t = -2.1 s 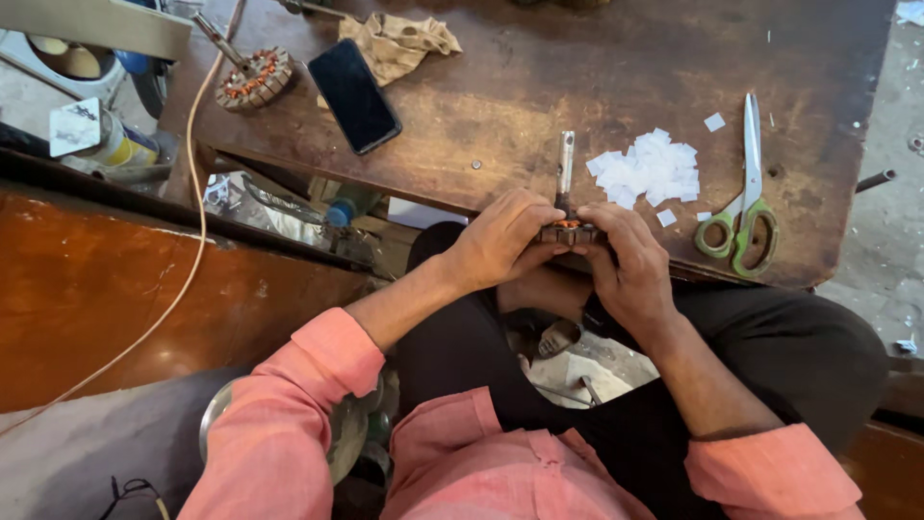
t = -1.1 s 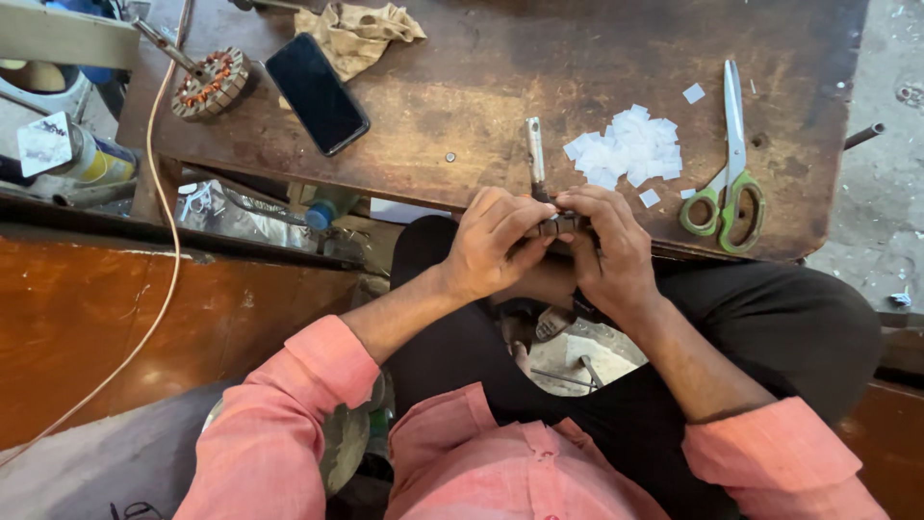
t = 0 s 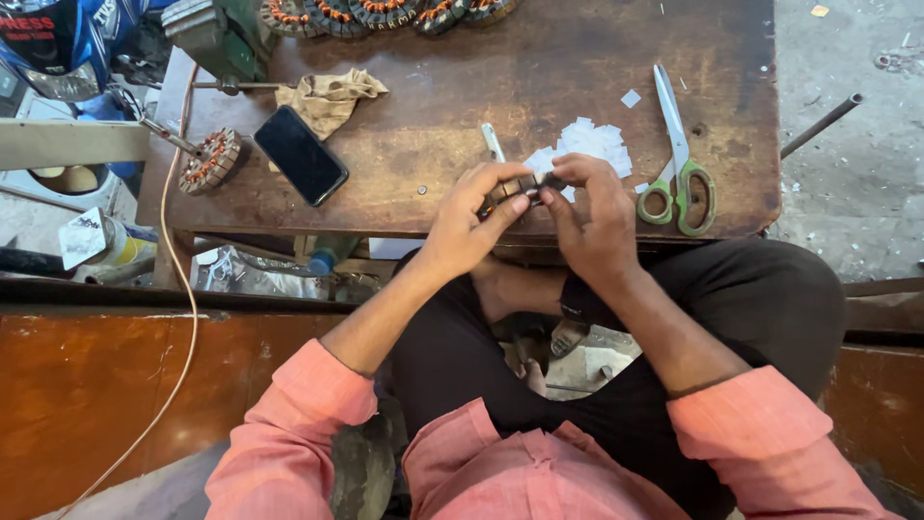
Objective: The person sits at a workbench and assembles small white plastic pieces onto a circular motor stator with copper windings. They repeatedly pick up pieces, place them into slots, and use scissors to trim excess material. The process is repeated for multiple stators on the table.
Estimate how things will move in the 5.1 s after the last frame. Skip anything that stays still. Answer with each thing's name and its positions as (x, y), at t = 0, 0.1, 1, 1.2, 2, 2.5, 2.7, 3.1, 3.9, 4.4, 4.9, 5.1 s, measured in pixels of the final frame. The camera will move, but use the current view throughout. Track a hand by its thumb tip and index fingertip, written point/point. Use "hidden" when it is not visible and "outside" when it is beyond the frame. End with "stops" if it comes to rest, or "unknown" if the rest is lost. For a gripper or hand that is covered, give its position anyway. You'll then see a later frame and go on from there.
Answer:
small white plastic piece: (602, 197) (602, 197) (602, 197) hidden hidden hidden hidden (516, 207) (530, 207) stops
left hand: (522, 203)/(524, 173) (522, 208)/(524, 180) (521, 207)/(531, 172) (526, 197)/(535, 164) (501, 194)/(496, 161) (502, 204)/(511, 174) (503, 205)/(514, 178) (506, 202)/(519, 174) (515, 204)/(520, 177) (509, 205)/(522, 176) (517, 205)/(524, 178) (518, 205)/(523, 178)
right hand: (547, 191)/(560, 168) (546, 195)/(555, 161) (528, 207)/(526, 176) (549, 185)/(553, 151) (583, 174)/(589, 168) (532, 215)/(525, 212) (535, 212)/(524, 209) (535, 208)/(526, 206) (547, 214)/(545, 208) (540, 207)/(546, 201) (545, 211)/(545, 205) (547, 211)/(545, 206)

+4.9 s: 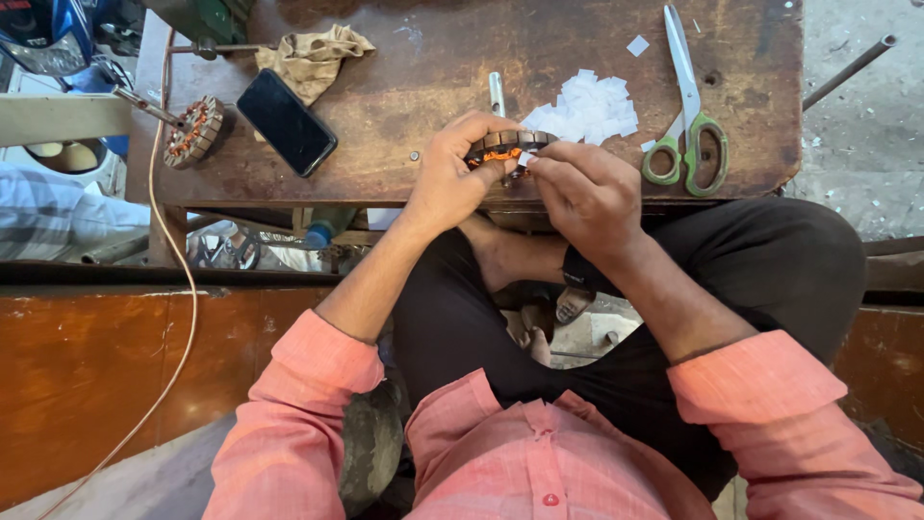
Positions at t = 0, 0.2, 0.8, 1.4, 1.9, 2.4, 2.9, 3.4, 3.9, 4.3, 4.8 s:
motor stator with copper windings and shaft: (510, 146) (508, 148) (510, 145) (515, 151) (516, 147) (515, 148) (517, 149) (516, 150) (520, 149) (521, 151) (528, 148)
small white plastic piece: (525, 159) (522, 161) (528, 148) (547, 129) (522, 168) (522, 166) (527, 159) (522, 158) (523, 157) (517, 158) hidden
left hand: (510, 164)/(516, 135) (510, 164)/(514, 134) (506, 164)/(515, 132) (493, 167)/(456, 101) (504, 165)/(493, 129) (511, 172)/(516, 133) (511, 170)/(517, 138) (512, 173)/(516, 140) (509, 169)/(504, 146) (509, 171)/(505, 144) (518, 161)/(514, 140)
right hand: (538, 168)/(537, 160) (540, 168)/(537, 162) (541, 154)/(542, 141) (560, 135)/(566, 128) (531, 172)/(530, 166) (533, 169)/(533, 163) (539, 165)/(533, 161) (536, 163)/(533, 154) (532, 166)/(522, 157) stops

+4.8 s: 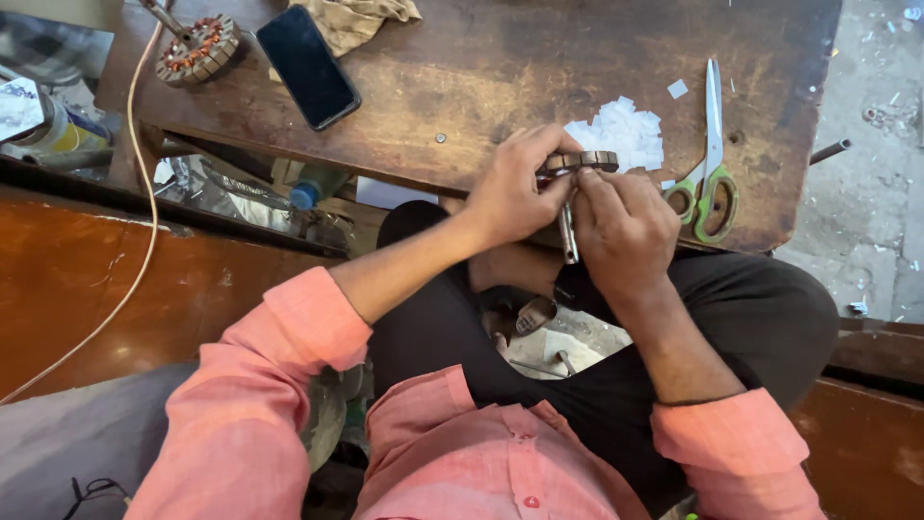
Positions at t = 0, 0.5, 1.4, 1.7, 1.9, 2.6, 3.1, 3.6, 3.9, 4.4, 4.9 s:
motor stator with copper windings and shaft: (576, 163) (572, 159) (540, 141) (520, 129) stops
green-handled scissors: (712, 165) (712, 165) (712, 165) (712, 165) (704, 173) (708, 160) (735, 147) (577, 248) (587, 240) (597, 239) (601, 242)
small white plastic piece: hidden hidden hidden (607, 199) (568, 196) (540, 209) (557, 215) (573, 188) (583, 194) (594, 193) (581, 198)
left hand: (570, 175)/(572, 152) (572, 179)/(582, 152) (521, 91)/(530, 59) (597, 210)/(597, 196) (567, 205)/(566, 190) (539, 215)/(543, 201) (551, 217)/(556, 203) (557, 191)/(566, 173) (570, 196)/(579, 178) stops
right hand: (584, 182)/(584, 172) (594, 185)/(588, 170) (642, 170)/(645, 147) (617, 194)/(606, 174) (696, 200)/(728, 171) (693, 203)/(735, 176) (716, 184)/(748, 137) (536, 314)/(578, 217) (536, 314)/(588, 211) (546, 292)/(604, 211) (542, 312)/(592, 213)

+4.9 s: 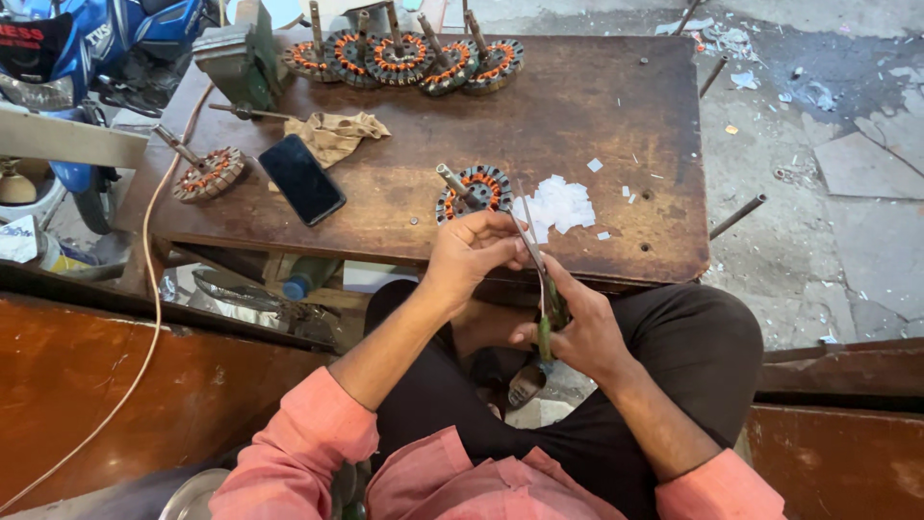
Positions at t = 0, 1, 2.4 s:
green-handled scissors: (541, 270) (620, 216) (617, 215)
small white plastic piece: (524, 243) (523, 273) (529, 272)
left hand: (516, 243)/(522, 228) (519, 277)/(526, 261) (520, 275)/(524, 265)
right hand: (507, 337)/(532, 250) (611, 258)/(645, 192) (544, 272)/(531, 268)

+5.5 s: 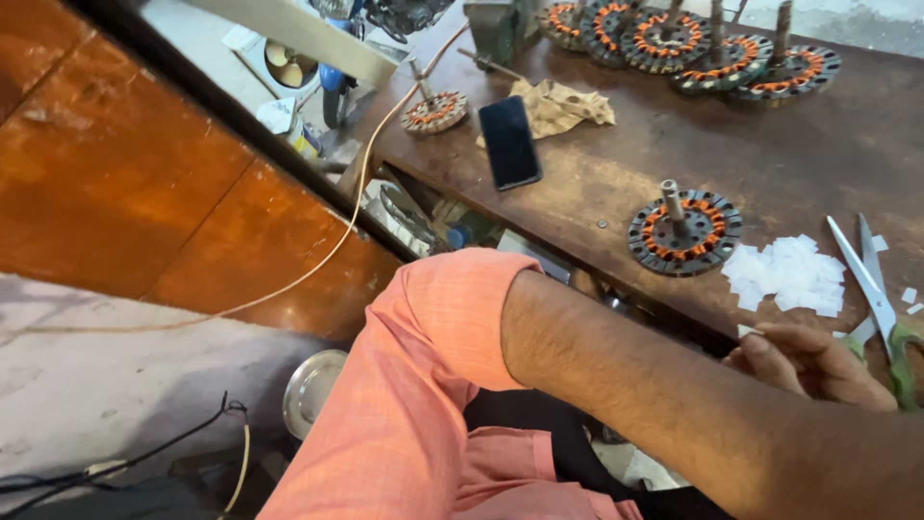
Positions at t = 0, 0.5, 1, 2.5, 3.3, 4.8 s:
motor stator with copper windings and shaft: (684, 231) (684, 231) (684, 231) (713, 280) (707, 298) (715, 298)
small white plastic piece: (748, 331) (742, 359) (746, 346) (745, 308) (724, 318) (705, 304)
right hand: (761, 339)/(765, 331) (760, 368)/(766, 350) (760, 359)/(769, 348) (755, 324)/(768, 316) (736, 331)/(738, 325) (732, 324)/(726, 307)

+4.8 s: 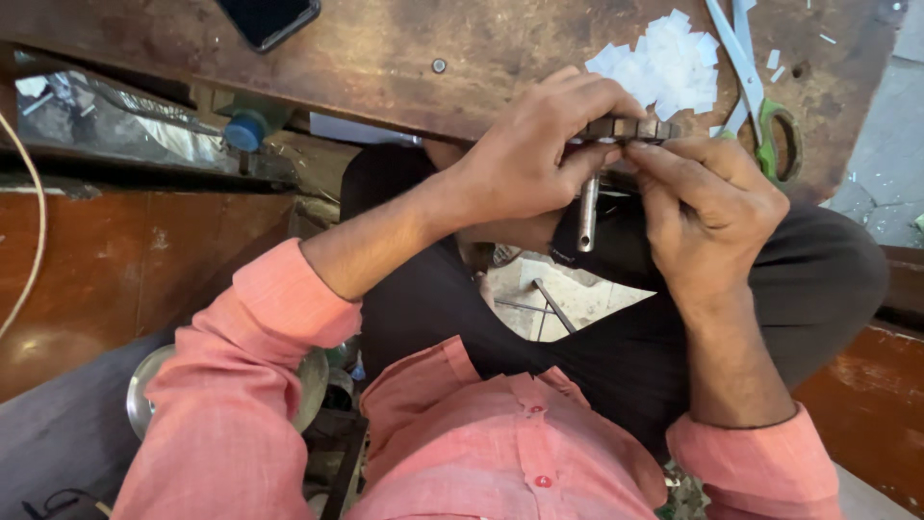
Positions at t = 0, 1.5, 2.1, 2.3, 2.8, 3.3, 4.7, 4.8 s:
motor stator with copper windings and shaft: (624, 131) (602, 150) (626, 136) (618, 113) (547, 76) (509, 24) (517, 4) (517, 4)
small white plastic piece: hidden hidden hidden hidden (645, 100) (627, 135) (666, 131) (671, 130)
left hand: (611, 151)/(634, 116) (588, 198)/(593, 139) (615, 166)/(638, 116) (601, 129)/(615, 88) (539, 66)/(517, 27) (483, 3)/outside (644, 118)/(656, 107) (651, 126)/(662, 115)
right hand: (642, 158)/(639, 141) (626, 177)/(636, 142) (629, 157)/(647, 117) (669, 145)/(688, 89) (628, 147)/(655, 103) (609, 166)/(636, 116) (691, 128)/(692, 113) (692, 128)/(692, 118)

